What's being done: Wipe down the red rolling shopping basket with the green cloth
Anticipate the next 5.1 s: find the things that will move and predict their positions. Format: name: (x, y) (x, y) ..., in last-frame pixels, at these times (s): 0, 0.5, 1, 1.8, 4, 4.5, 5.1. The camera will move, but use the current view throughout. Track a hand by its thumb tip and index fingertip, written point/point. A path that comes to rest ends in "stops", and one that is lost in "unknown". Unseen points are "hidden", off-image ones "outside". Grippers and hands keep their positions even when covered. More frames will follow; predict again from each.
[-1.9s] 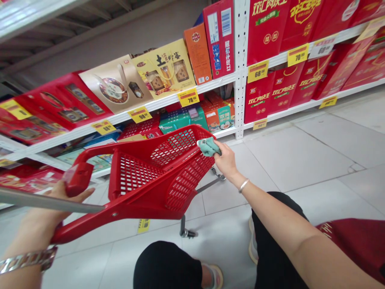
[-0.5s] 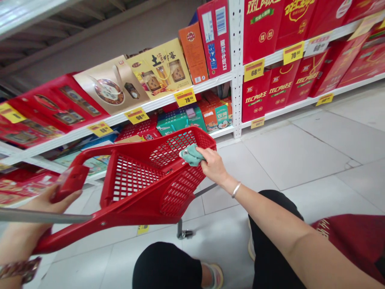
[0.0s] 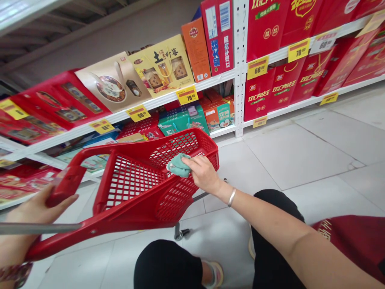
red rolling shopping basket: (154, 183) (152, 181) (152, 181) (153, 179) (161, 185) (166, 178) (165, 183)
green cloth: (179, 165) (202, 147) (174, 170) (193, 153) (207, 170) (134, 206) (201, 176)
left hand: (75, 191)/(46, 188) (78, 193)/(54, 187) (79, 191)/(46, 188) (81, 189)/(56, 189) (79, 194)/(68, 189) (94, 191)/(86, 185) (94, 193)/(85, 186)
right hand: (193, 168)/(180, 160) (212, 154)/(203, 142) (188, 173)/(175, 165) (205, 157)/(194, 147) (221, 174)/(210, 164) (158, 201)/(132, 197) (216, 176)/(201, 172)

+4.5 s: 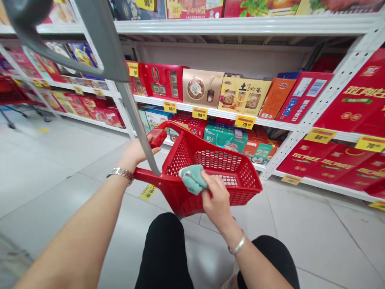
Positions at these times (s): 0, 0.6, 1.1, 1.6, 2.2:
red rolling shopping basket: (202, 173) (203, 176) (203, 174) (205, 173) (210, 174)
green cloth: (193, 178) (235, 190) (212, 184) (208, 192) (205, 195)
left hand: (159, 149)/(153, 141) (161, 151)/(155, 142) (157, 140)/(155, 135) (174, 183)/(167, 190) (173, 171)/(169, 179)
right hand: (207, 186)/(197, 172) (249, 198)/(238, 187) (227, 192)/(215, 181) (220, 200)/(207, 192) (217, 203)/(202, 197)

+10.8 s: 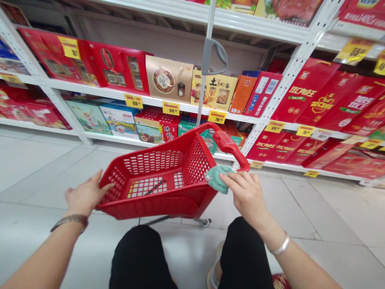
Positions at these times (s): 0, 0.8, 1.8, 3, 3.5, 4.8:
red rolling shopping basket: hidden (161, 177) (152, 173) (163, 169) (167, 178) (167, 179)
green cloth: (219, 177) (246, 166) (223, 184) (190, 199) (210, 183) (248, 183)
right hand: (232, 183)/(218, 177) (258, 174)/(245, 165) (242, 194)/(227, 186) (206, 208)/(192, 205) (223, 193)/(210, 188) (262, 194)/(250, 186)

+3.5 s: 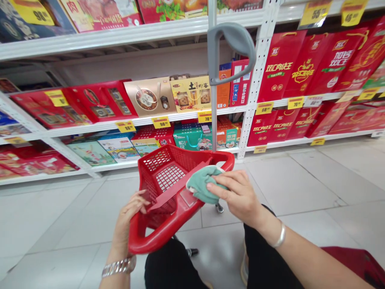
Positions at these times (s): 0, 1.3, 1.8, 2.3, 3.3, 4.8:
red rolling shopping basket: (171, 189) (171, 189) (172, 188) (168, 188) (162, 183) (156, 188)
green cloth: (205, 183) (243, 172) (167, 236) (220, 177) (201, 177) (221, 165)
left hand: (143, 202)/(143, 215) (128, 204)/(129, 211) (131, 205)/(130, 210) (128, 199)/(131, 209) (151, 222)/(147, 216) (124, 230)/(119, 207)
right hand: (220, 189)/(206, 188) (258, 179)/(244, 175) (177, 253)/(171, 253) (236, 183)/(221, 177) (215, 182)/(200, 179) (232, 168)/(219, 164)

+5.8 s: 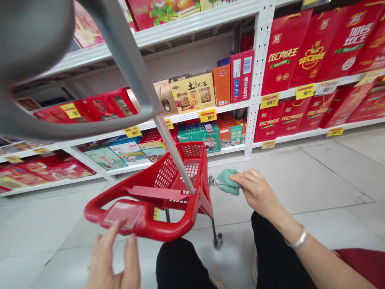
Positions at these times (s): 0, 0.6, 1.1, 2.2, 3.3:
red rolling shopping basket: (171, 186) (184, 176) (182, 183) (182, 188) (174, 191)
green cloth: (228, 181) (191, 186) (211, 171) (166, 193) (153, 230)
left hand: (141, 242)/(132, 218) (176, 208)/(168, 210) (134, 204)/(137, 209) (125, 197)/(128, 203) (115, 207)/(117, 213)
right hand: (240, 182)/(227, 180) (201, 187)/(188, 186) (220, 172)/(208, 170) (180, 192)/(165, 191) (165, 235)/(153, 240)

